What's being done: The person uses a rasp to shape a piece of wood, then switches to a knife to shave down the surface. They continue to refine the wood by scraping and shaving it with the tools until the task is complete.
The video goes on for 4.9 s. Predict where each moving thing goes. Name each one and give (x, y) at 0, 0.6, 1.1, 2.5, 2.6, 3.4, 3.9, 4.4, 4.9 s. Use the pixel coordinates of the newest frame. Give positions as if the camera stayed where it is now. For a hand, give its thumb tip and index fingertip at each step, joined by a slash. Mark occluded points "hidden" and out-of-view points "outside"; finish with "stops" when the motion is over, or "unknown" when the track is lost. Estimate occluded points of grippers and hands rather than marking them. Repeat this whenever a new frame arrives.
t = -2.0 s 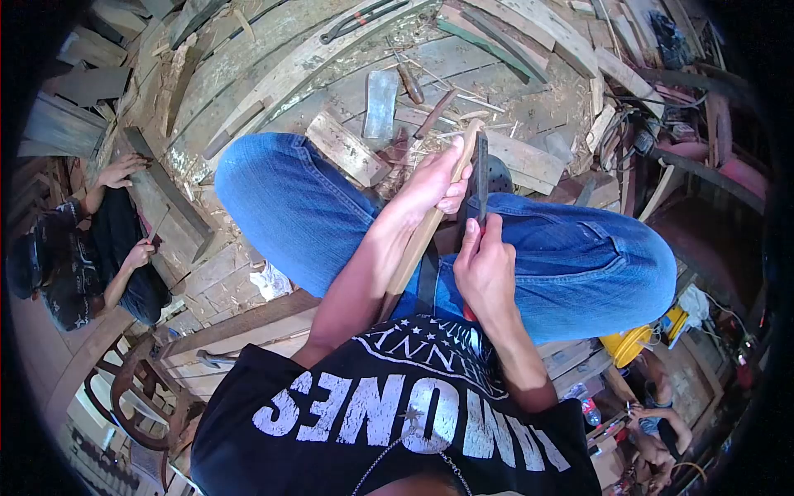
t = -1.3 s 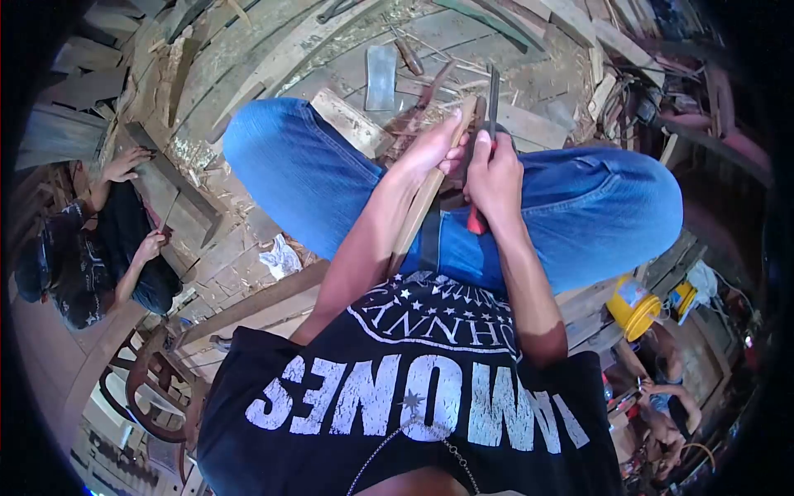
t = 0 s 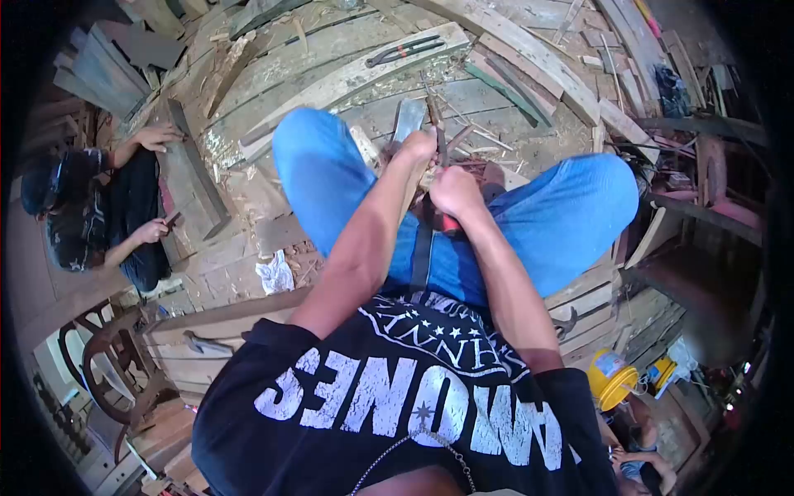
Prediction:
long wooden stick: (411, 188) (421, 204) (418, 213) (424, 226) (424, 226) (423, 226) (437, 209) (482, 217) (484, 229)
red-handled rasp: (444, 167) (443, 181) (442, 192) (452, 206) (449, 207) (461, 190) (556, 116) (559, 229) (529, 233)
left hand: (436, 128)/(434, 155) (435, 153)/(429, 168) (439, 168)/(428, 181) (452, 175)/(431, 187) (451, 177)/(432, 189) (453, 175)/(439, 190) (489, 158)/(480, 178) (536, 187)/(519, 201) (520, 194)/(509, 209)
right hand: (436, 171)/(442, 189) (437, 172)/(444, 199) (438, 185)/(442, 202) (448, 208)/(445, 220) (448, 210)/(447, 220) (450, 190)/(455, 204) (546, 110)/(554, 126) (560, 228)/(559, 220) (533, 234)/(531, 224)

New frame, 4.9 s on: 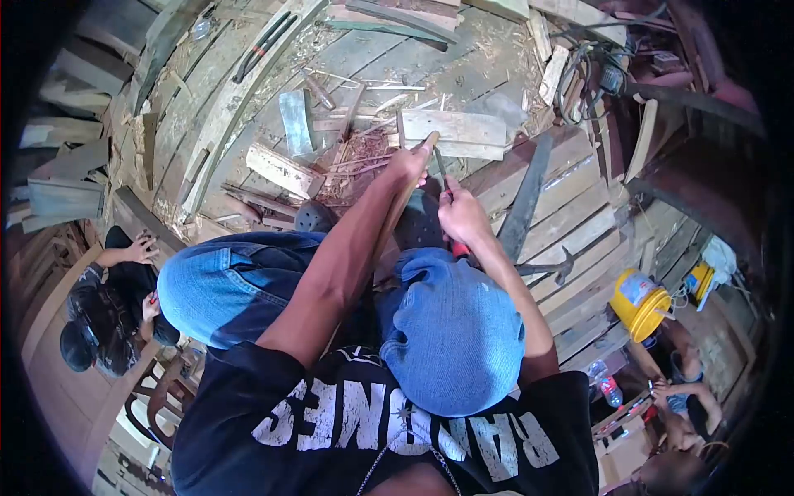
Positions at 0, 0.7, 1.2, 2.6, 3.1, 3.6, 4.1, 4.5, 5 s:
long wooden stick: (401, 202) (387, 224) (391, 241) (396, 224) (395, 234) (396, 223) (396, 224) (397, 227) (389, 227)
red-handled rasp: (448, 193) (446, 187) (456, 213) (431, 213) (436, 208) (429, 203) (426, 202) (423, 194) (449, 187)
left hand: (432, 144)/(427, 167) (399, 153)/(402, 180) (427, 176)/(426, 199) (423, 168)/(409, 189) (424, 170)/(418, 199) (421, 160)/(412, 188) (417, 164)/(403, 181) (421, 173)/(404, 186) (407, 165)/(408, 188)
right hand: (448, 196)/(451, 180) (442, 191)/(444, 173) (450, 218)/(460, 195) (425, 211)/(430, 198) (433, 211)/(441, 193) (425, 205)/(434, 189) (419, 205)/(430, 192) (412, 196)/(427, 187) (439, 197)/(451, 192)

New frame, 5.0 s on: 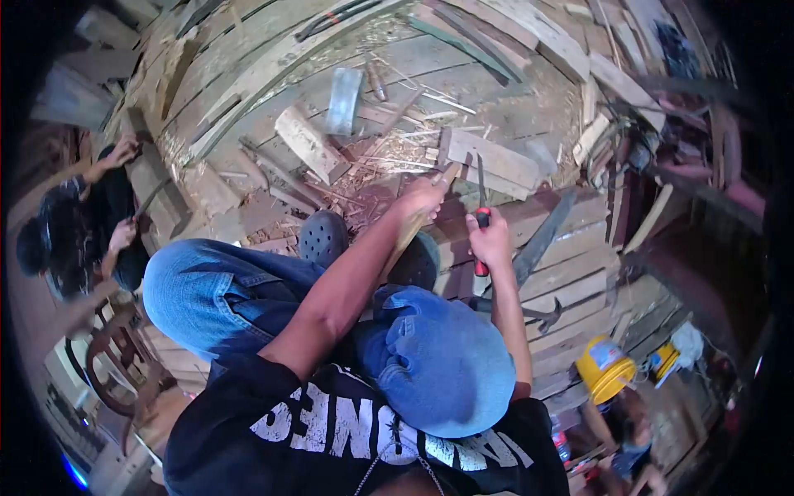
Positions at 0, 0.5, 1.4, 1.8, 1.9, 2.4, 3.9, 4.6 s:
long wooden stick: (409, 233) (338, 250) (329, 231) (314, 242) (305, 238) (309, 243) (311, 243) (303, 242)
red-handled rasp: (481, 211) (425, 185) (334, 176) (336, 194) (330, 190) (303, 206) stops
left hand: (447, 178)/(439, 200) (334, 180)/(346, 204) (327, 169)/(337, 183) (314, 177)/(323, 193) (304, 173)/(313, 191) (305, 174)/(313, 195) (303, 176)/(313, 199) (294, 176)/(304, 200)
right hand: (470, 217)/(481, 217) (416, 197)/(425, 196) (323, 182)/(337, 175) (325, 198)/(343, 194) (320, 192)/(337, 189) (294, 208)/(308, 191) (285, 215)/(304, 205) (287, 211)/(302, 199)

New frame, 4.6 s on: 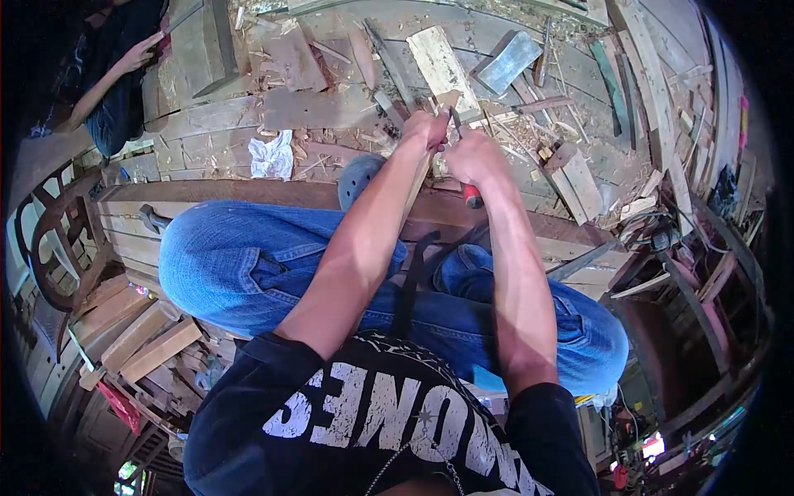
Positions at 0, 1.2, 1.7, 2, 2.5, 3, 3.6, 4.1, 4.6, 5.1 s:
long wooden stick: (419, 181) (417, 191) (433, 194) (422, 182) (432, 173) (425, 183) (428, 177) (445, 157) (446, 160) (444, 169)
red-handled rasp: (463, 148) (451, 150) (475, 143) (466, 144) (467, 156) (463, 148) (464, 148) (483, 144) (475, 144) (474, 142)
left hand: (449, 107)/(442, 136) (445, 110)/(432, 127) (467, 126)/(453, 142) (456, 109)/(437, 129) (451, 109)/(440, 127) (450, 112)/(440, 125) (451, 118)/(441, 126) (449, 110)/(437, 128) (460, 114)/(445, 125) (465, 123)/(452, 128)
right hand: (455, 151)/(463, 142) (440, 151)/(453, 151) (471, 140)/(480, 133) (464, 145)/(469, 134) (461, 157)/(468, 150) (452, 147)/(460, 148) (455, 147)/(463, 150) (473, 150)/(486, 148) (468, 142)/(475, 152) (466, 145)/(471, 152)

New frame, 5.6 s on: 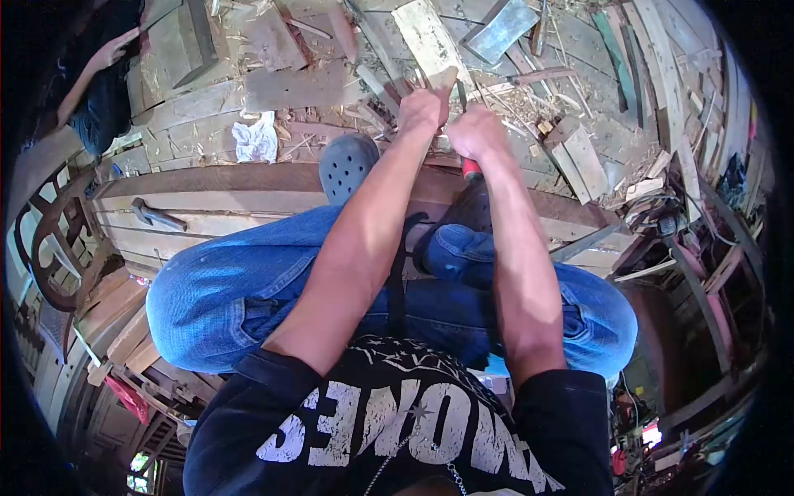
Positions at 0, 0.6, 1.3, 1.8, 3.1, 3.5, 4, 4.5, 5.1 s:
long wooden stick: (432, 143) (427, 149) (415, 160) (411, 156) (434, 99) (435, 100) (439, 94) (439, 98) (442, 108)
red-handled rasp: (466, 120) (466, 113) (469, 114) (461, 108) (473, 130) (475, 129) (465, 122) (467, 118) (492, 130)
left hand: (446, 90)/(431, 103) (446, 92)/(427, 103) (453, 84)/(440, 112) (452, 95)/(438, 107) (449, 103)/(437, 107) (449, 99)/(436, 106) (456, 105)/(448, 107) (448, 115)/(440, 120) (453, 109)/(437, 119)
right hand: (457, 123)/(466, 125) (453, 118)/(459, 122) (460, 120)/(461, 124) (445, 112)/(451, 114) (457, 107)/(463, 131) (464, 122)/(466, 137) (454, 110)/(458, 115) (454, 99)/(458, 113) (488, 111)/(484, 133)

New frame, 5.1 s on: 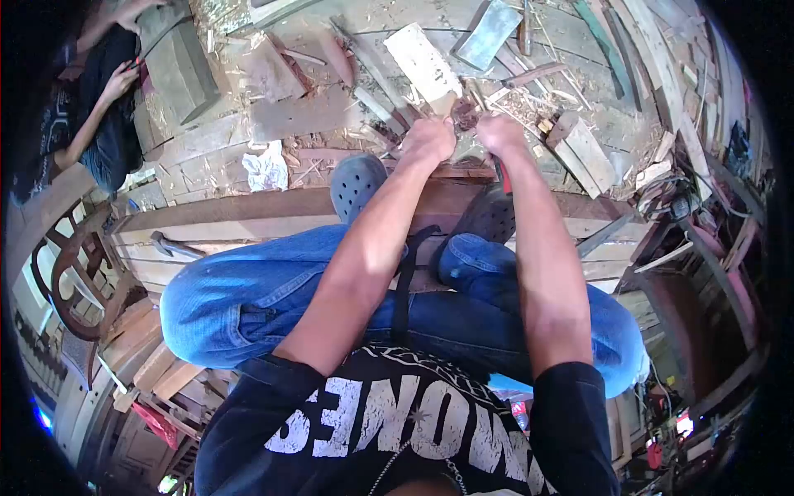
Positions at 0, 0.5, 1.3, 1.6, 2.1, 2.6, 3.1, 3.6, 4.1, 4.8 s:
long wooden stick: (439, 120) (442, 122) (442, 117) (440, 116) (439, 118) (435, 118) (420, 381) (426, 357) (398, 399) (415, 149)
red-handled rasp: (490, 136) (478, 153) (470, 137) (468, 143) (469, 140) (469, 151) (496, 141) (488, 151) (479, 162) (459, 148)
left hand: (450, 121)/(437, 132) (450, 125)/(439, 128) (451, 118)/(437, 127) (459, 134)/(443, 132) (451, 123)/(441, 131) (445, 129)/(441, 129) (418, 116)/(419, 112) (380, 129)/(374, 113) (411, 139)/(404, 111) (422, 151)/(406, 141)
right hand: (484, 118)/(483, 140) (461, 142)/(468, 162) (463, 126)/(473, 136) (453, 133)/(464, 146) (451, 126)/(462, 138) (436, 125)/(461, 145) (454, 147)/(483, 149) (393, 165)/(427, 157) (437, 149)/(465, 156) (449, 142)/(458, 148)

